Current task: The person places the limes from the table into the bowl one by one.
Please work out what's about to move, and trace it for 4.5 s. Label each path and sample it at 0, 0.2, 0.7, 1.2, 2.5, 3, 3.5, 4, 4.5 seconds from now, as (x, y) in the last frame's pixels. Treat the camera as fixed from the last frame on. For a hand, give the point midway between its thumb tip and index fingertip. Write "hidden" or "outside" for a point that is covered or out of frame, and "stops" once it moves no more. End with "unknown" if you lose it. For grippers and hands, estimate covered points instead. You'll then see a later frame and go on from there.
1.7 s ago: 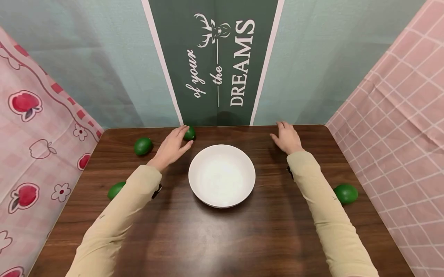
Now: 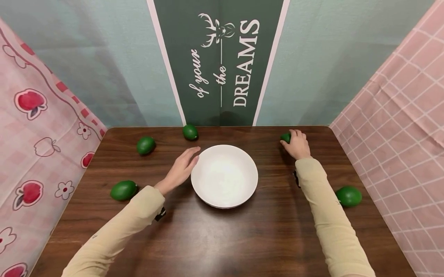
green lime: (287, 138) (287, 138) (287, 139) (287, 139) (287, 141) (283, 141) (279, 143) (274, 144) (271, 145)
right hand: (293, 135) (293, 136) (294, 136) (293, 137) (291, 139) (288, 139) (283, 141) (278, 143) (273, 143)

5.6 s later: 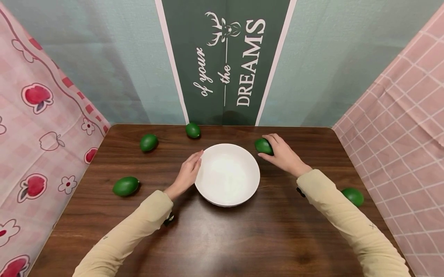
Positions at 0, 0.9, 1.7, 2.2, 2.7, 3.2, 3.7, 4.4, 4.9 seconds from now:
green lime: (264, 147) (255, 149) (249, 155) (245, 159) (243, 163) (241, 168) (240, 171) (234, 172) (234, 172)
right hand: (266, 146) (257, 149) (250, 156) (246, 160) (244, 165) (241, 170) (241, 174) (243, 173) (249, 172)

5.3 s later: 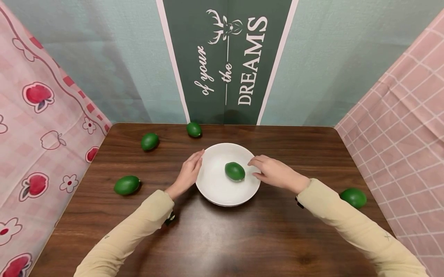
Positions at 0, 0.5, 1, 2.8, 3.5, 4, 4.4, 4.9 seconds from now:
right hand: (256, 171) (264, 172) (273, 174) (299, 174) (313, 173) (321, 172) (327, 172) (336, 174)

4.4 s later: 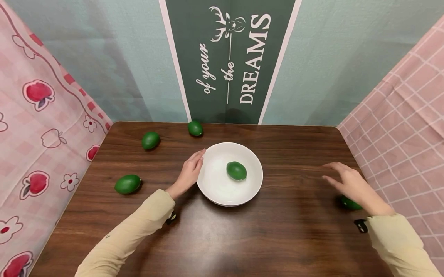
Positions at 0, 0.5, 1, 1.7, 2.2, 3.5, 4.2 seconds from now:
right hand: (330, 172) (339, 174) (345, 180) (352, 188) (353, 191) (352, 198) (354, 196)

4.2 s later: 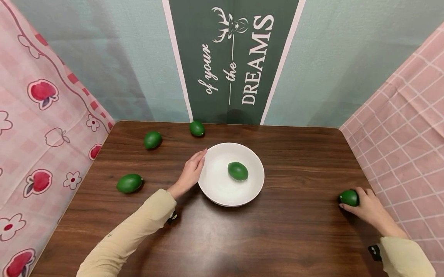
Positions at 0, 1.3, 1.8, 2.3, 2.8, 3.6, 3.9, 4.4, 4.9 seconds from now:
green lime: (350, 199) (339, 192) (335, 190) (329, 188) (325, 186) (318, 183) (315, 182) (311, 181) (306, 178)
right hand: (355, 199) (343, 193) (338, 191) (332, 189) (328, 186) (320, 184) (317, 183) (313, 182) (307, 180)

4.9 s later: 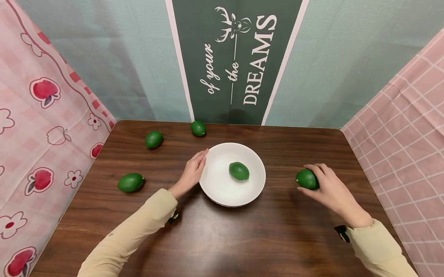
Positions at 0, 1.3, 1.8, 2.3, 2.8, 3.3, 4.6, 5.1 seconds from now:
green lime: (308, 179) (295, 174) (288, 172) (282, 171) (275, 171) (267, 172) (250, 181) (245, 184)
right hand: (309, 180) (294, 175) (287, 173) (281, 172) (273, 173) (266, 174) (250, 184) (245, 186)

